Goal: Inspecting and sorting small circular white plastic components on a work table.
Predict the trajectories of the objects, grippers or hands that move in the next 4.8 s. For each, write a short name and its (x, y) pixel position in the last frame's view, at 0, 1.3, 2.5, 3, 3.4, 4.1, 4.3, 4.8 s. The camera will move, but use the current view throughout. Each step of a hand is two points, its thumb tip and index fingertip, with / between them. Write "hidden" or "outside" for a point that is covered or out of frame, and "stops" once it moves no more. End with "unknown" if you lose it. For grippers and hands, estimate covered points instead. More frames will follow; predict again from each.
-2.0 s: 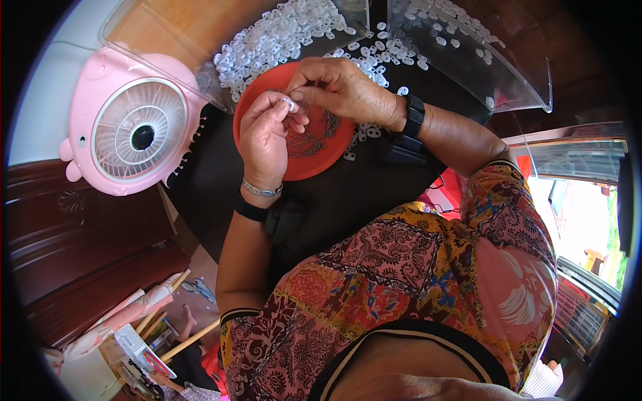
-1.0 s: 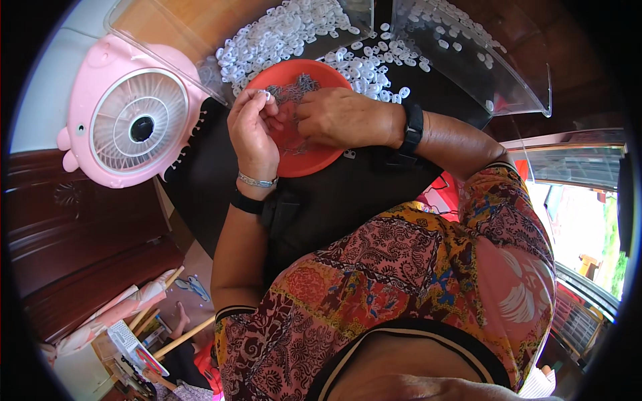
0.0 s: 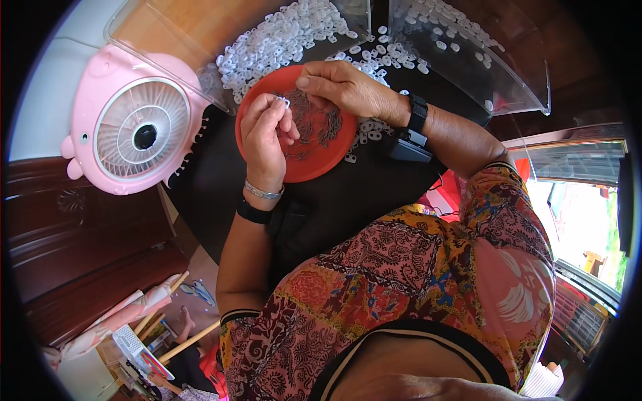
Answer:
white plastic two-hole base piece: (284, 101) (285, 103) (298, 108) (285, 103) (285, 103) (293, 104) stops
left hand: (276, 101)/(285, 110) (276, 106)/(288, 107) (294, 109)/(301, 114) (277, 107)/(290, 110) (277, 105)/(288, 108) (292, 107)/(295, 114) stops
right hand: (299, 82)/(312, 98) (300, 105)/(304, 103) (310, 107)/(307, 100) (307, 113)/(307, 109) (303, 107)/(310, 104) (303, 94)/(298, 96) (303, 98)/(299, 99) (308, 101)/(303, 97)

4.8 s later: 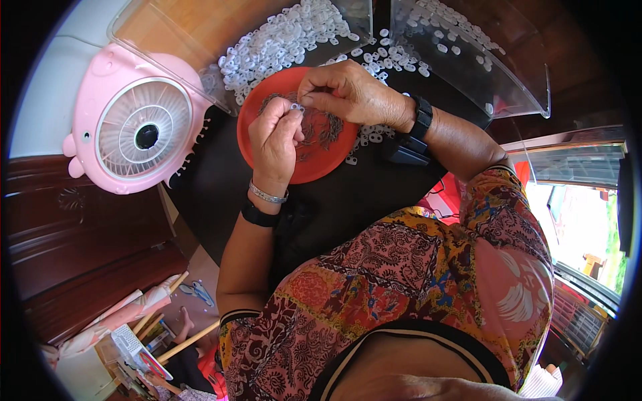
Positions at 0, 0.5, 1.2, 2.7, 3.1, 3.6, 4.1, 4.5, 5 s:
white plastic two-hole base piece: (297, 107) (294, 107) (300, 110) (250, 277) (237, 270) (244, 269) (246, 269) (253, 256) (344, 166)
small metal pin: (299, 103) hidden hidden (245, 272) (234, 267) (240, 264) (244, 264) (248, 251) (347, 159)
left hand: (295, 110)/(298, 119) (295, 111)/(296, 121) (299, 113)/(304, 119) (250, 279)/(256, 272) (239, 275)/(245, 269) (244, 272)/(242, 266) (247, 271)/(245, 266) (252, 263)/(256, 251) (336, 176)/(351, 172)
right hand: (309, 103)/(305, 99) (306, 107)/(305, 102) (309, 107)/(309, 102) (401, 126)/(394, 102) (395, 134)/(389, 118) (392, 132)/(386, 114) (394, 131)/(386, 113) (399, 132)/(393, 113) (419, 134)/(412, 115)

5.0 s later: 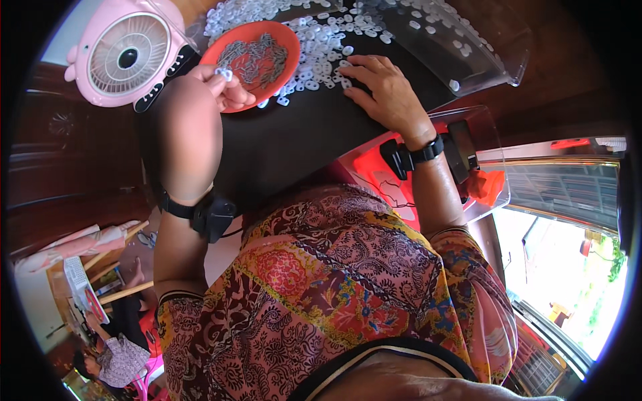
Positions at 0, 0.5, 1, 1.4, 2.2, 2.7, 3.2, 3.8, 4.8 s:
white plastic two-hole base piece: (224, 73) (246, 84) (190, 56) (229, 84) (246, 107) (252, 113) stops
small metal pin: (227, 67) (249, 79) (189, 48) (229, 75) (247, 100) (253, 107) (257, 107) (258, 112) hidden
left hand: (214, 79)/(231, 81) (239, 83)/(248, 92) (179, 59)/(194, 61) (213, 82)/(227, 86) (237, 106)/(250, 111) (241, 110)/(255, 115) (247, 112)/(255, 120) (251, 116)/(254, 125) (252, 116)/(258, 125)
right hand: (351, 90)/(346, 70) (347, 75)/(343, 57) (324, 66)/(324, 55) (309, 68)/(306, 62) (267, 104)/(260, 100) (265, 99)/(262, 97) (275, 98)/(271, 91) (272, 105)/(267, 97) (263, 117)/(259, 108)

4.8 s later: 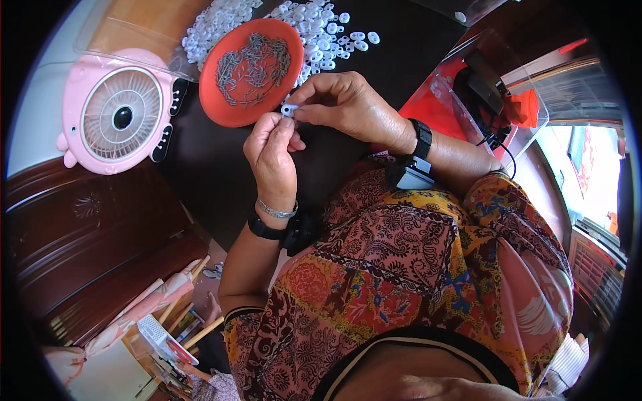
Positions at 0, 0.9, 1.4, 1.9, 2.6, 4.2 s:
left hand: (285, 118)/(295, 124) (286, 112)/(306, 112) (289, 115)/(310, 116) (283, 102)/(303, 104) (296, 102)/(312, 109) (300, 92)/(311, 99)
right hand: (299, 114)/(290, 106) (304, 133)/(290, 112) (304, 130)/(291, 115) outside (350, 34)/(351, 28) (290, 50)/(291, 45)

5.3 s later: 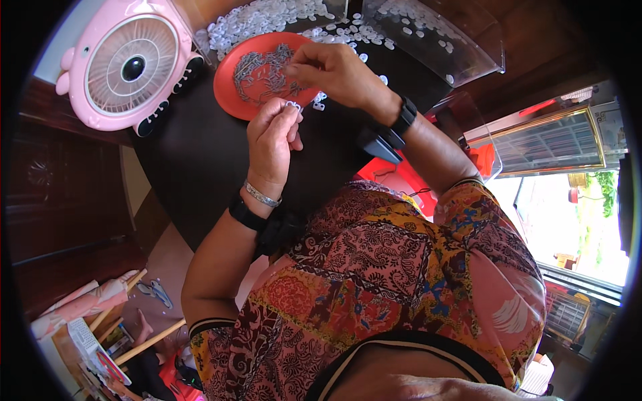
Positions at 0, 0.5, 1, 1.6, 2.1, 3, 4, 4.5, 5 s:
white plastic two-hole base piece: (293, 106) (301, 117) (299, 117) (295, 118) (300, 118) (291, 112) (293, 113) stops
white oval plastic cap: hidden (382, 87) (382, 87) (382, 87) (382, 87) (372, 78) (303, 107) (311, 104) (306, 109)
left hand: (292, 107)/(299, 118) (297, 120)/(304, 131) (298, 121)/(299, 134) (299, 120)/(304, 134) (299, 120)/(303, 134) (289, 113)/(296, 125) (288, 113)/(298, 122) stops
right hand: (291, 72)/(294, 72) (307, 104)/(302, 110) (309, 104)/(303, 110) (304, 114)/(301, 115) (307, 107)/(301, 113) (372, 80)/(375, 76) (306, 109)/(296, 110) stops

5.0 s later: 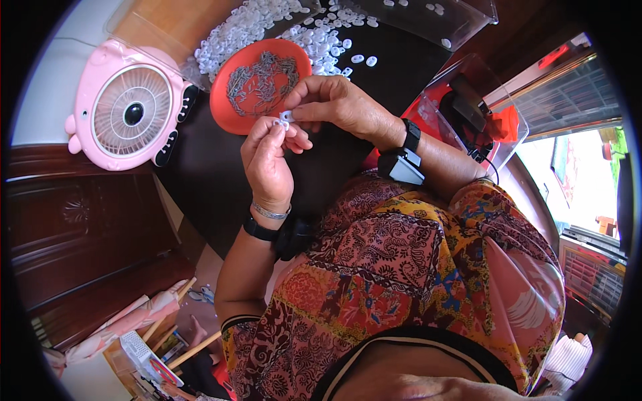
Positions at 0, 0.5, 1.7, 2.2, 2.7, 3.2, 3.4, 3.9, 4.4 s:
white plastic two-hole base piece: (282, 124) (285, 124) (285, 125) (286, 127) (289, 132) (290, 132) (293, 135) (294, 138) (293, 124)
white oval plastic cap: (286, 116) (288, 106) (286, 117) (287, 120) (290, 126) (290, 127) (293, 131) (296, 132) (289, 125)
right hand: (294, 112)/(289, 110) (300, 101)/(290, 99) (296, 121)/(290, 118) (295, 136)/(289, 118) (296, 143)/(287, 121) (292, 143)/(282, 121) (292, 147)/(284, 126) (294, 149)/(285, 128) (297, 133)/(287, 114)

